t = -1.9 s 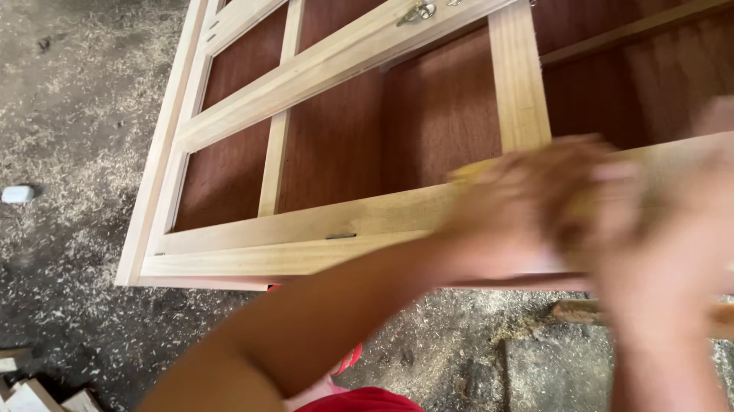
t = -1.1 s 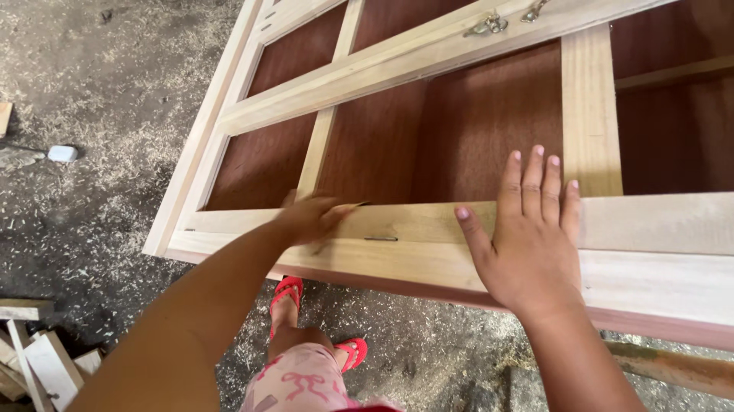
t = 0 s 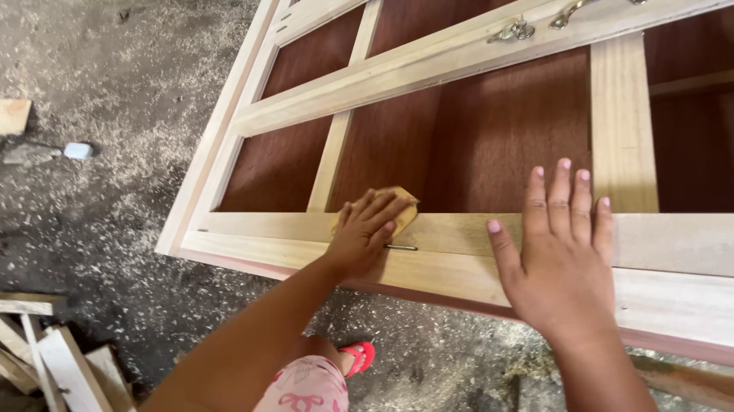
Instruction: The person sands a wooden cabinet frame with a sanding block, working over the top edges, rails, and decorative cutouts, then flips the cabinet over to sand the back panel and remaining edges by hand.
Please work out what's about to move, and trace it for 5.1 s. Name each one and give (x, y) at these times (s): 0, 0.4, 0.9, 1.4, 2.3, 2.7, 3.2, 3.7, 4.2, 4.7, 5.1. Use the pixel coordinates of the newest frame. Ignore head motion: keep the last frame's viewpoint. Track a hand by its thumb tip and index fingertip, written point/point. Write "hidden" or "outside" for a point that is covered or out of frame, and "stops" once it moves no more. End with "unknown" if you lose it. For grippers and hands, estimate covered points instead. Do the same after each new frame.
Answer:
folded tan and black sandpaper sheet: (378, 215) (359, 226) (733, 232) outside outside outside outside outside outside outside outside
left hand: (378, 230)/(389, 209) (359, 239)/(373, 217) (694, 275)/outside outside outside outside outside outside outside outside outside
right hand: (495, 223)/(542, 170) (502, 227)/(561, 169) outside outside unknown

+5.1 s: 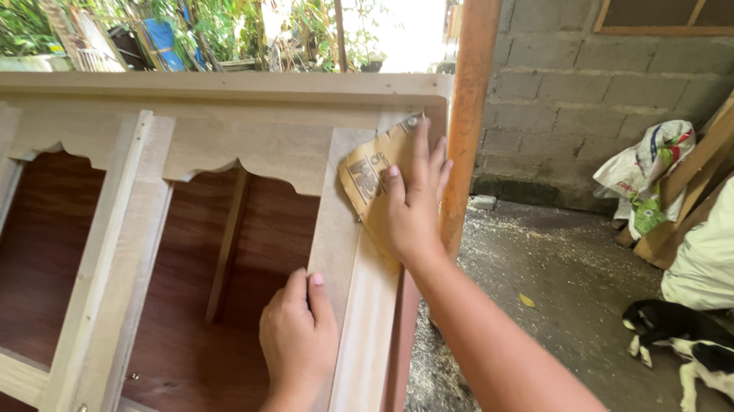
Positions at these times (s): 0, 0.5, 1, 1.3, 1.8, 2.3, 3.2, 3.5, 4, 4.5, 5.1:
folded tan and black sandpaper sheet: (384, 177) (378, 184) (372, 216) (377, 184) (380, 170) (377, 194) (313, 222) (318, 184) (312, 222) (318, 241) (302, 196)
left hand: (317, 276)/(315, 282) (315, 278)/(314, 283) (313, 278)/(310, 289) (314, 277)/(312, 284) (314, 277)/(312, 279) (304, 281)/(292, 255) (333, 234)/(337, 197) (336, 192)/(349, 151) (348, 218)/(359, 178) (334, 243)/(347, 203) (339, 201)/(348, 163)
right hand: (392, 177)/(424, 134) (391, 176)/(420, 138) (380, 201)/(414, 164) (386, 178)/(416, 138) (390, 160)/(423, 121) (384, 177)/(422, 134) (402, 234)/(409, 186) (408, 236)/(411, 186) (408, 238)/(410, 188) stops

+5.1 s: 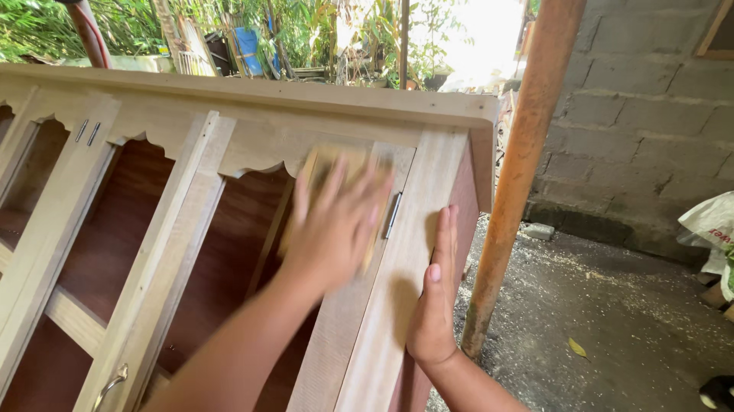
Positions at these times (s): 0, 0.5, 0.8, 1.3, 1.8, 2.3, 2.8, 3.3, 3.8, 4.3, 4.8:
folded tan and black sandpaper sheet: (338, 204) (355, 253) (358, 286) (336, 247) (335, 179) (357, 166) (392, 208) (396, 167) (325, 165) (359, 159) (344, 167)
left hand: (373, 214)/(388, 177) (364, 241)/(380, 205) (363, 277)/(339, 225) (340, 240)/(326, 203) (397, 147)/(356, 117) (391, 169)/(388, 141) (423, 208)/(432, 163) (418, 194)/(428, 161) (342, 180)/(343, 151) (370, 201)/(378, 173) (361, 185)/(362, 149)
right hand: (431, 263)/(446, 209) (434, 265)/(444, 212) (437, 267)/(445, 212) (428, 259)/(443, 209) (467, 223)/(453, 181) (448, 228)/(446, 181) (443, 226)/(442, 179) (440, 222)/(445, 178) (380, 234)/(413, 176) (380, 239)/(427, 171) (390, 230)/(426, 169)

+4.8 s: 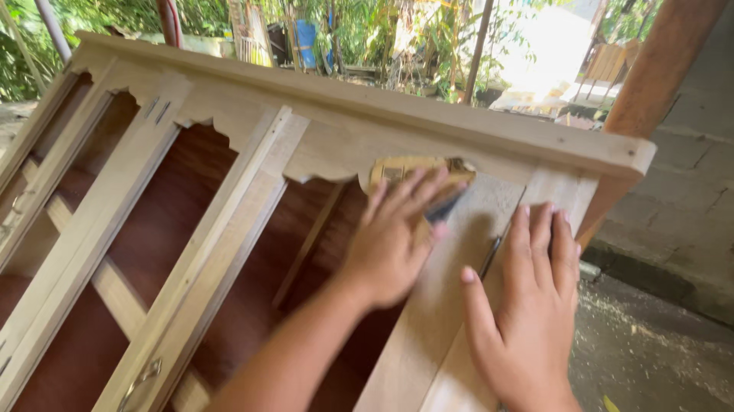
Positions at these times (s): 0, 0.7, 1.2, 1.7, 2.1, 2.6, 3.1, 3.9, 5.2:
folded tan and black sandpaper sheet: (420, 189) (368, 166) (390, 199) (372, 179) (367, 175) (339, 157) (339, 159) (345, 159) (339, 161)
left hand: (438, 212)/(443, 171) (403, 186)/(397, 145) (402, 207)/(408, 162) (396, 189)/(401, 155) (391, 175)/(399, 144) (365, 150)/(368, 127) (356, 151)/(328, 124) (380, 158)/(331, 153) (375, 154)/(325, 144)
right hand: (469, 271)/(525, 209) (462, 263)/(518, 206) (463, 266)/(518, 207) (463, 269)/(518, 209) (467, 267)/(523, 208) (469, 266)/(522, 207) (469, 261)/(522, 205) (461, 256)/(515, 202) (457, 255)/(514, 203)

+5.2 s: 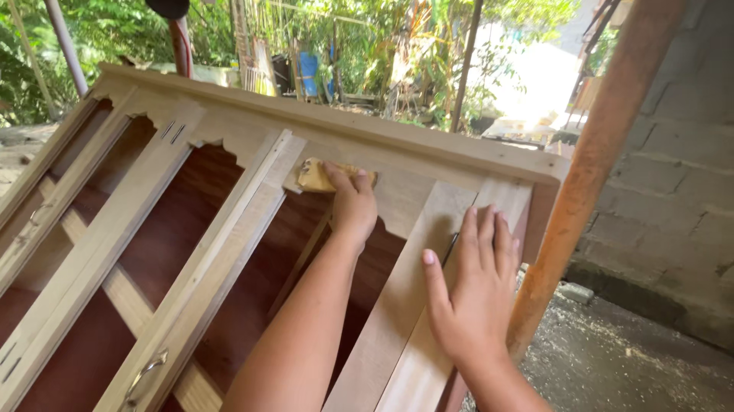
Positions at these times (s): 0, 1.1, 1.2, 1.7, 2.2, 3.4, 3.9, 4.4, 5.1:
folded tan and black sandpaper sheet: (333, 177) (401, 288) (403, 264) (404, 266) outside (389, 286) outside (385, 281) (350, 185)
left hand: (363, 172)/(321, 163) (419, 306)/(391, 233) (427, 280)/(391, 224) (393, 238)/(411, 255) (317, 403)/(314, 394) (397, 270)/(404, 279) outside (409, 316)/(396, 264) (382, 210)/(384, 165)
right hand: (428, 254)/(474, 210) (426, 254)/(474, 208) (428, 252)/(474, 208) (451, 248)/(477, 204) (443, 251)/(466, 208) (415, 290)/(433, 239) (393, 325)/(408, 271) (417, 336)/(422, 272) (500, 314)/(506, 255)

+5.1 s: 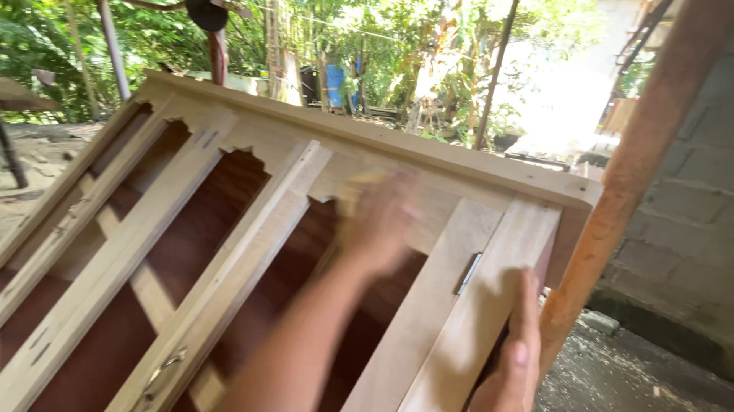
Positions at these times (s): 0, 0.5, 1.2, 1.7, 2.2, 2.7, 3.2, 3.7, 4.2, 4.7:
folded tan and black sandpaper sheet: (373, 197) (366, 184) (356, 177) (349, 189) (369, 193) (366, 183) (333, 176) (331, 183) (328, 183) (350, 195)
left hand: (403, 223)/(407, 179) (385, 197)/(397, 175) (381, 188)/(392, 186) (390, 192)/(396, 182) (390, 193)/(403, 172) (389, 193)/(399, 187) (348, 185)/(352, 149) (339, 165)/(345, 144) (347, 173)/(347, 152) (356, 181)/(363, 167)
right hand: (523, 339)/(530, 278) (529, 263)/(530, 226) (538, 270)/(539, 234) (543, 270)/(538, 235) (544, 264)/(539, 235) (547, 270)/(541, 234) (552, 274)/(543, 243) (551, 273)/(538, 241) (545, 267)/(543, 236) (540, 267)/(540, 234)

